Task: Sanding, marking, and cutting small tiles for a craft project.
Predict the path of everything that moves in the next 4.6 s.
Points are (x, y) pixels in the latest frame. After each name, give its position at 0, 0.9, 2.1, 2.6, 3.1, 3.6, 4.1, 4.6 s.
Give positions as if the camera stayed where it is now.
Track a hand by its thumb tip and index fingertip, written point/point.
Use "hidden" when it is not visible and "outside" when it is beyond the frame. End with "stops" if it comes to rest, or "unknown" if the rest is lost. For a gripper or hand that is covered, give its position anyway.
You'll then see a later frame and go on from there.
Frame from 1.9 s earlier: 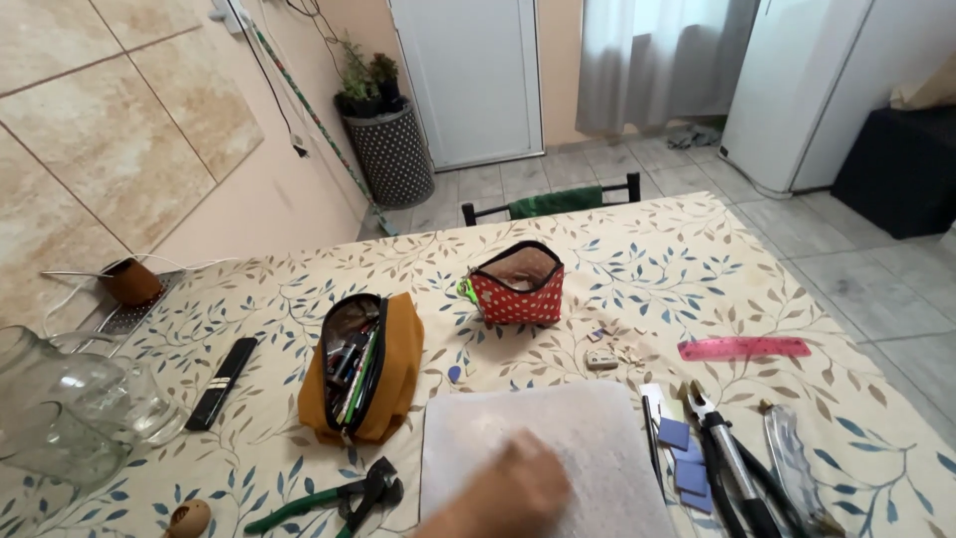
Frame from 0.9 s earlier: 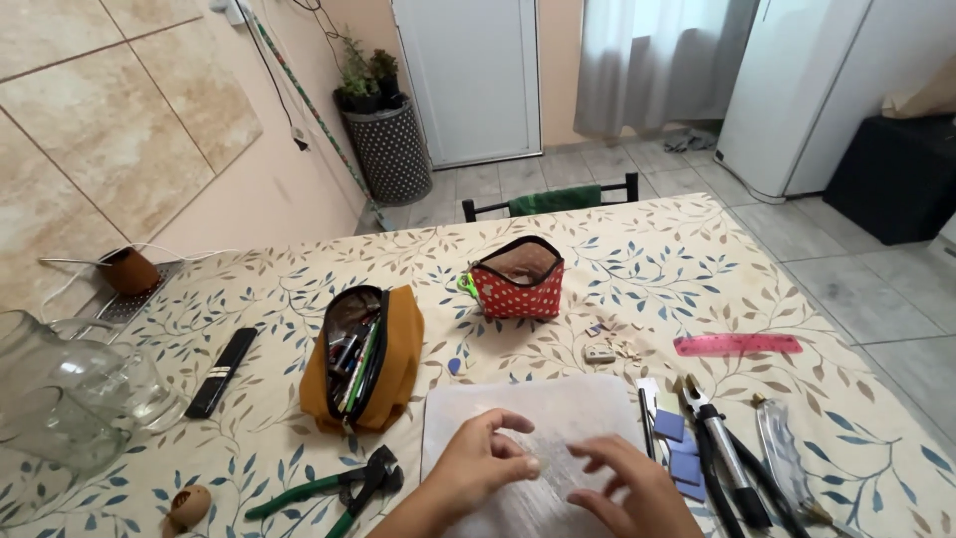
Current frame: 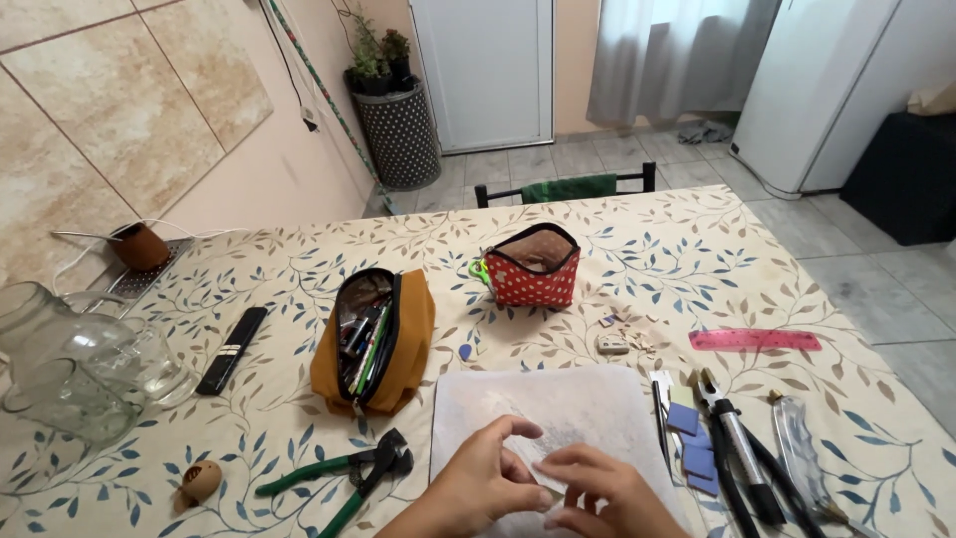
small pale green teardrop tile: (551, 493) (542, 460) hidden hidden hidden hidden hidden hidden
left hand: (551, 500)/(542, 437) (518, 440)/(532, 433) (509, 416)/(514, 429) (538, 441)/(538, 453) (584, 502)/(583, 507) (529, 449)/(535, 459) (499, 410)/(511, 434) (576, 494)/(570, 500)
right hand: (548, 513)/(538, 474) (553, 468)/(550, 461) (697, 477)/(638, 434) (693, 487)/(636, 438) stops

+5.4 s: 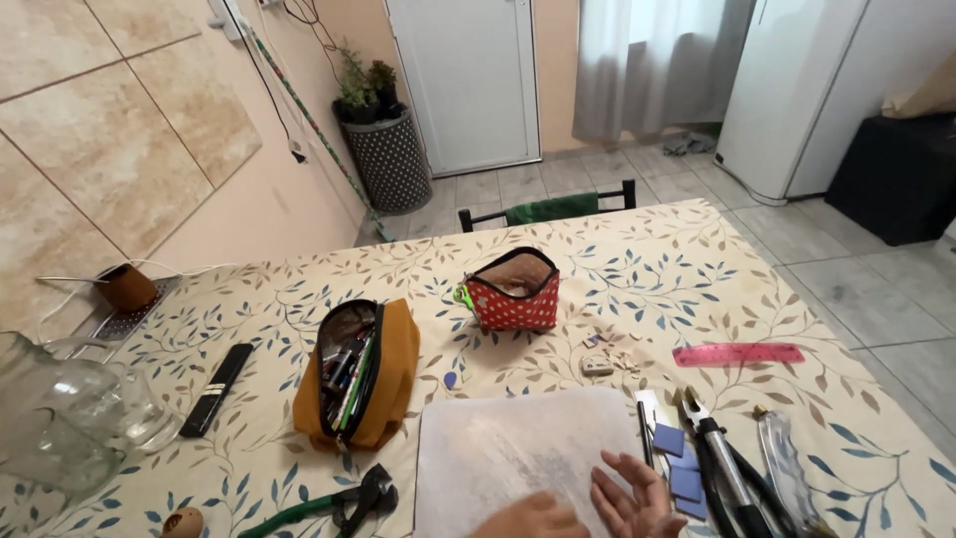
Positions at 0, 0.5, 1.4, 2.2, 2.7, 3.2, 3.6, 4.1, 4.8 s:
small pale green teardrop tile: hidden hidden hidden hidden hidden hidden hidden (525, 462) outside
left hand: (556, 517)/(548, 525) (511, 461)/(514, 477) (496, 438)/(504, 448) (509, 446)/(511, 458) (570, 514)/(566, 517) (525, 461)/(528, 472) (523, 462)/(526, 471) (528, 466)/(517, 433) (534, 535)/(545, 488)
right hand: (683, 512)/(624, 460) (682, 511)/(623, 460) (684, 510)/(623, 459) (683, 510)/(623, 459) (678, 511)/(621, 457) (680, 509)/(621, 457) (681, 510)/(621, 459) (554, 500)/(553, 452) outside/(536, 522)

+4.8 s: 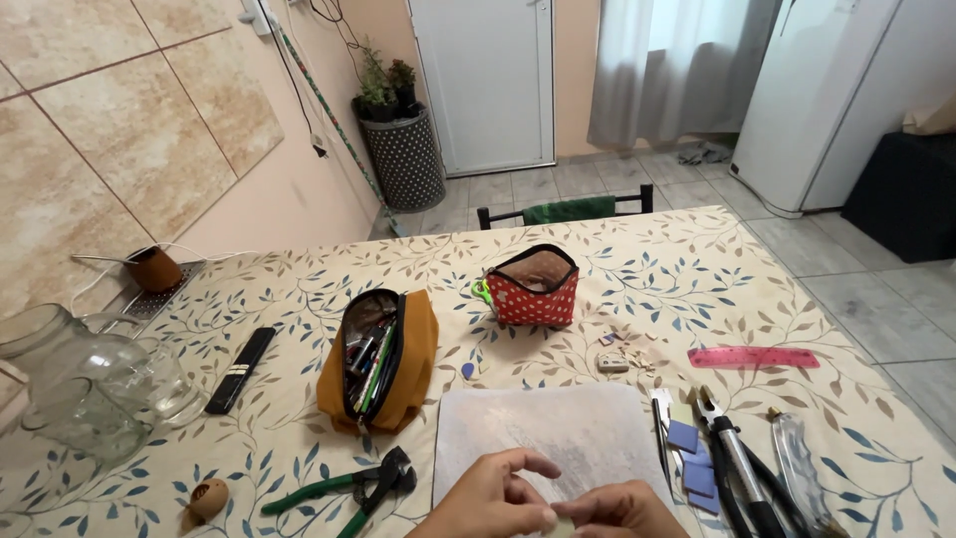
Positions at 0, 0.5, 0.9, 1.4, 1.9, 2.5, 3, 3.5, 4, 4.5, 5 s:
small pale green teardrop tile: (560, 529) (546, 516) hidden hidden hidden hidden hidden hidden hidden hidden hidden
left hand: (554, 521)/(563, 478) (545, 519)/(550, 514) (520, 488)/(515, 485) (476, 449)/(485, 457) (557, 513)/(540, 523) (520, 485)/(519, 490) (490, 461)/(497, 472) (564, 517)/(560, 521) (534, 495)/(529, 503) (480, 447)/(487, 449) (498, 463)/(494, 469)
right hand: (571, 535)/(551, 513) (604, 465)/(592, 447) (611, 476)/(605, 449) (610, 476)/(605, 448) (610, 475)/(603, 448) (611, 476)/(604, 449) (609, 476)/(604, 447) stops

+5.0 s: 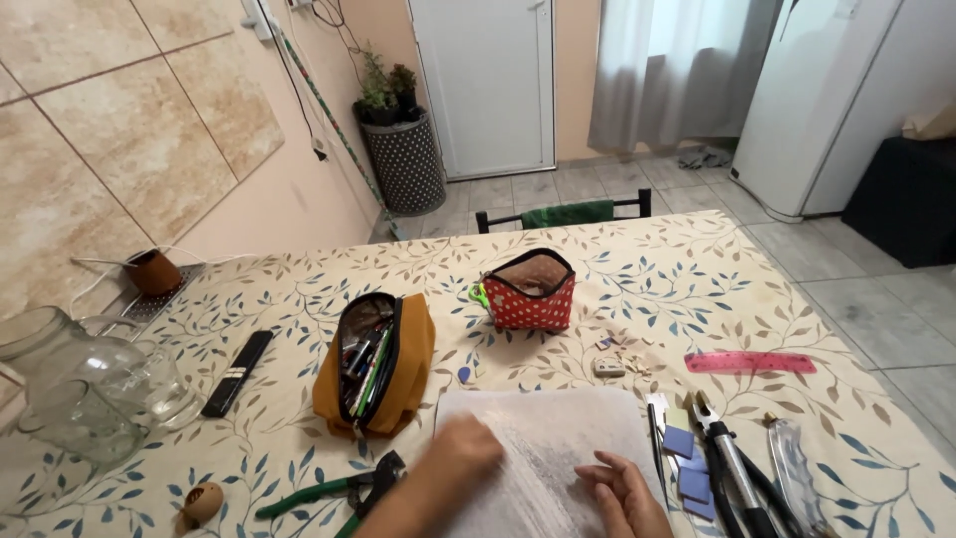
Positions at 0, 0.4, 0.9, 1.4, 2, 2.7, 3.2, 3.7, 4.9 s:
left hand: (494, 467)/(490, 473) (493, 464)/(490, 472) (533, 498)/(527, 496) outside (480, 452)/(489, 465) outside outside (551, 497)/(551, 494) outside

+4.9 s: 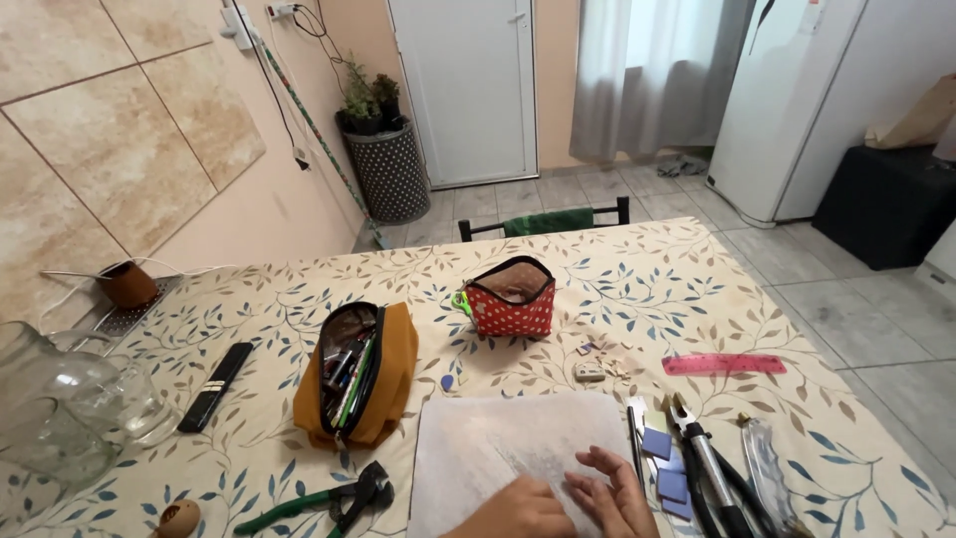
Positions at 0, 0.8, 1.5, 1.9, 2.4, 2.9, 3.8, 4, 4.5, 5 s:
left hand: outside outside (467, 453)/(497, 448) (537, 487)/(525, 488) (478, 445)/(486, 448) (527, 475)/(527, 472) (575, 531)/(560, 529) (499, 442)/(508, 456) (518, 459)/(509, 462) (567, 529)/(559, 528)

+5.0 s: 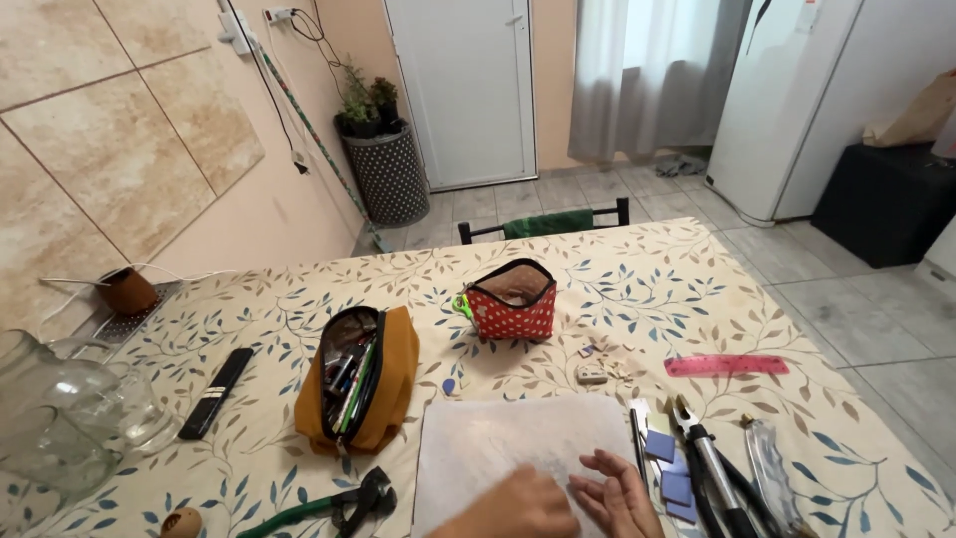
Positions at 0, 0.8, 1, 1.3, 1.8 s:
small pale green teardrop tile: hidden (529, 448) (544, 464) (565, 489) (552, 487)
left hand: (570, 531)/(562, 531) (524, 450)/(540, 441) (564, 505)/(590, 475) (549, 476)/(552, 430) (562, 529)/(562, 507)
right hand: (613, 475)/(598, 455) (683, 443)/(583, 438) (629, 435)/(518, 434) (626, 440)/(521, 413) (621, 436)/(506, 408)

